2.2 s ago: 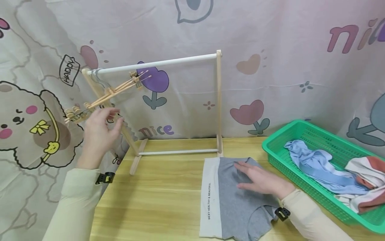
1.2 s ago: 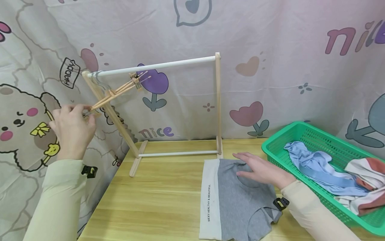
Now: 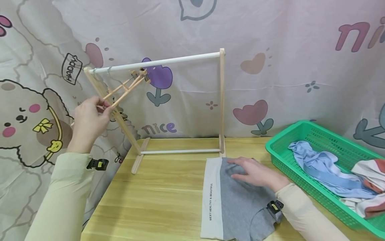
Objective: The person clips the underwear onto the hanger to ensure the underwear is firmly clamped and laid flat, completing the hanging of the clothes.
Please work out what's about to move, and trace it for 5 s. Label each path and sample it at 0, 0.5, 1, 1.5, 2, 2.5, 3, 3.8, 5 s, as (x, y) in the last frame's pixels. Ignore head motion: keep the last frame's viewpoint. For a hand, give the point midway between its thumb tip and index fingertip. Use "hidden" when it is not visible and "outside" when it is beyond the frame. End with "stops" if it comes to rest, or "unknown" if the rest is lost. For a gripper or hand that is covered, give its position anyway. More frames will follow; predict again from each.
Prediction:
wooden clip hanger: (117, 101) (115, 101) (110, 103) (111, 103) (119, 102) (120, 101) (121, 96) (126, 113) (183, 189)
left hand: (103, 106) (98, 107) (88, 112) (95, 110) (110, 107) (114, 102) (115, 95) (120, 116) (174, 205)
right hand: (226, 170) (227, 173) (226, 178) (226, 180) (228, 180) (229, 181) (229, 181) (228, 184) (221, 185)

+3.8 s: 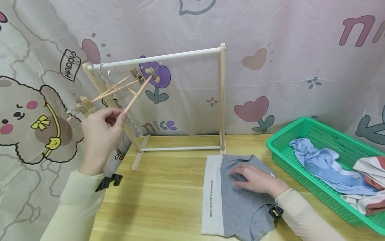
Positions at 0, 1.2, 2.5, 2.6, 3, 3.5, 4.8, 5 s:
wooden clip hanger: (126, 110) (184, 186) (195, 187) stops
left hand: (120, 113) (175, 202) (190, 206) (190, 206) (191, 207) (181, 223) (183, 228) (183, 230)
right hand: (229, 181) (222, 182) (205, 237) (205, 238) (204, 238) (201, 235) (205, 224) (206, 223)

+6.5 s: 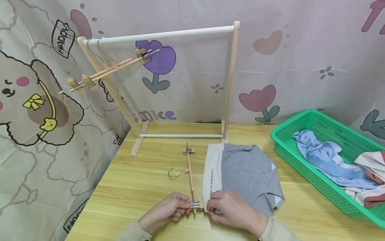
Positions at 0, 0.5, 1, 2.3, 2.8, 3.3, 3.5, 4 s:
left hand: (188, 211) (190, 212) (192, 212) (190, 214) (185, 190) (182, 156) (183, 154) (185, 152)
right hand: (205, 216) (205, 216) (205, 217) (210, 202) (214, 169) (210, 146) (210, 147) (208, 144)

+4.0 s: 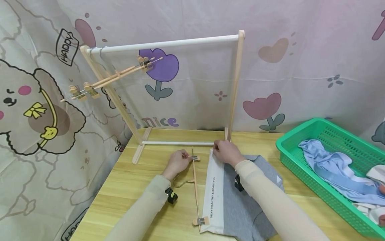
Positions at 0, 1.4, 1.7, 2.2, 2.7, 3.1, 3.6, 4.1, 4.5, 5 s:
wooden clip hanger: (196, 185) (198, 183) (199, 182) (201, 182) stops
left hand: (187, 160) (193, 157) (194, 155) (196, 154) (198, 153) (199, 153) stops

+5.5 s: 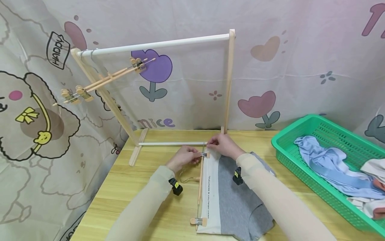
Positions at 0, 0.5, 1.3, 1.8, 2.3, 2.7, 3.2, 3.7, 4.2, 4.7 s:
wooden clip hanger: (200, 183) (199, 185) (199, 187) (198, 186) (195, 183) (192, 180) (183, 172) (173, 155) (163, 136) (152, 117)
gray underwear with white waistband: (236, 195) (236, 195) (235, 195) (235, 195) (234, 194) (230, 196) (216, 191) (195, 179) (178, 163) (166, 145)
left hand: (198, 157) (196, 159) (193, 189) (195, 200) (193, 195) (189, 192) (178, 183) (166, 163) (154, 145) (143, 126)
right hand: (204, 147) (217, 160) (225, 171) (226, 171) (228, 134) (224, 101) stops

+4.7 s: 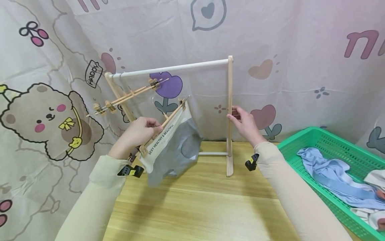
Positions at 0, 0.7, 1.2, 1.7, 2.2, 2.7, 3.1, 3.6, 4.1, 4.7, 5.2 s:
wooden clip hanger: (165, 124) (157, 106) (154, 96) (152, 99) (148, 99) (148, 100) stops
gray underwear with white waistband: (175, 149) (168, 132) (163, 122) (161, 128) (156, 126) (159, 126) (161, 126) (164, 126) (161, 126) (162, 126) (166, 113)
left hand: (157, 131) (150, 110) (148, 98) (146, 101) (141, 100) (141, 103) (143, 102) (148, 102) (142, 100) (143, 97) (175, 123)
right hand: (226, 112) (226, 112) (226, 112) (225, 112) (225, 112) (225, 112) (226, 112) (225, 112) (225, 112) (226, 112) (232, 117)

